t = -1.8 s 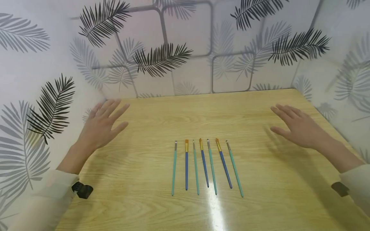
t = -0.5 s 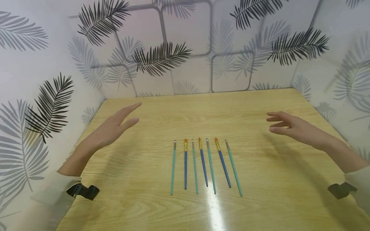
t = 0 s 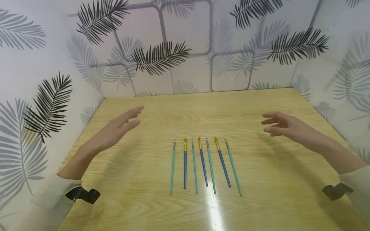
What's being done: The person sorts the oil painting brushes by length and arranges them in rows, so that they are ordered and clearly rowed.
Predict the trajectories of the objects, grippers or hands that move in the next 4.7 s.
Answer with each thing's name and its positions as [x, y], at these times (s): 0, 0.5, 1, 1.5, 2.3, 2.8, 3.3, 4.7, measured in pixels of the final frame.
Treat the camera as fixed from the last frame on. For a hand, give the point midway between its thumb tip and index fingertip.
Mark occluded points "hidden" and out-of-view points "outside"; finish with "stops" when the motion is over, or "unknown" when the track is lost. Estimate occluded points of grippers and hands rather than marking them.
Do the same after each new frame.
left hand: [145, 113] [149, 116] [153, 119] [158, 121] [165, 130] [169, 134] [175, 138] [186, 145]
right hand: [260, 121] [254, 122] [250, 125] [247, 128] [242, 134] [238, 137] [233, 140] [222, 147]

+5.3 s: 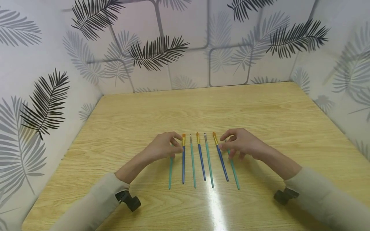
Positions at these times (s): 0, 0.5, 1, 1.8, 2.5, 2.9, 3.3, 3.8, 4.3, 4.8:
blue paintbrush with gold ferrule: [184, 158] [184, 158] [184, 158] [184, 158] [184, 158] [183, 158] [183, 157] [183, 155] [184, 150] [184, 146]
blue paintbrush with gold ferrule: [221, 157] [221, 157] [220, 156] [220, 157] [220, 156] [220, 157] [220, 155] [218, 152] [217, 149] [215, 144]
right hand: [218, 142] [217, 143] [215, 145] [215, 146] [216, 151] [216, 150] [219, 148] [216, 146] [213, 142] [212, 135]

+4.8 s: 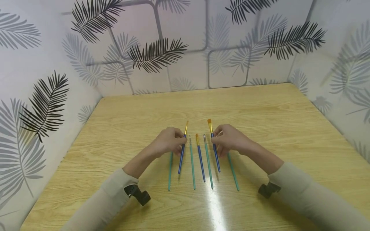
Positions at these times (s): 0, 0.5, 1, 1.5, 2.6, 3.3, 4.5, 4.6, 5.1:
blue paintbrush with gold ferrule: [183, 147] [181, 139] [183, 130] [182, 122] [185, 113] [186, 110] [188, 112] stops
blue paintbrush with gold ferrule: [214, 145] [214, 138] [213, 131] [213, 123] [209, 113] [209, 110] [203, 112] [203, 113] [202, 115]
left hand: [187, 139] [185, 132] [185, 125] [184, 119] [187, 110] [187, 109] [189, 111] [190, 111] [190, 114]
right hand: [211, 137] [212, 131] [211, 126] [211, 119] [208, 112] [208, 108] [203, 111] stops

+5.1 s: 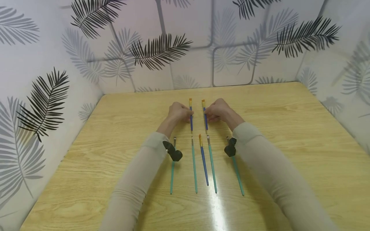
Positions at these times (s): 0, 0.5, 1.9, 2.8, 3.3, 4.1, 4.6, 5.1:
left hand: [193, 113] [194, 116] [193, 117] [187, 117] [186, 119] [187, 131] [187, 139] [189, 149]
right hand: [205, 113] [204, 114] [201, 116] [204, 114] [202, 117] [201, 125] [201, 133] [201, 140]

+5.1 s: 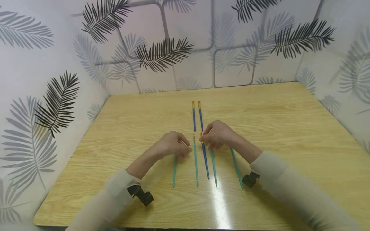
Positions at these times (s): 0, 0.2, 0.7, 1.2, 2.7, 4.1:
blue paintbrush with gold ferrule: [205, 155] [205, 155] [205, 155] [205, 155] [205, 154] [208, 136]
thin teal paintbrush: [196, 160] [196, 160] [197, 159] [194, 159] [189, 156] [181, 155]
left hand: [191, 146] [193, 149] [196, 152] [195, 151] [189, 146] [184, 147]
right hand: [202, 137] [202, 138] [203, 141] [202, 144] [203, 144] [206, 128]

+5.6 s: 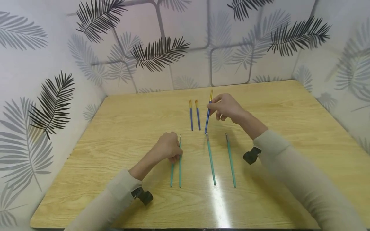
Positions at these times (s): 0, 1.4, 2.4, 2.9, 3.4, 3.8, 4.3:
left hand: [179, 151] [177, 145] [180, 152] [178, 152] [178, 153] [180, 150] [185, 146]
right hand: [208, 106] [206, 106] [205, 113] [205, 114] [204, 113] [207, 111] [208, 110]

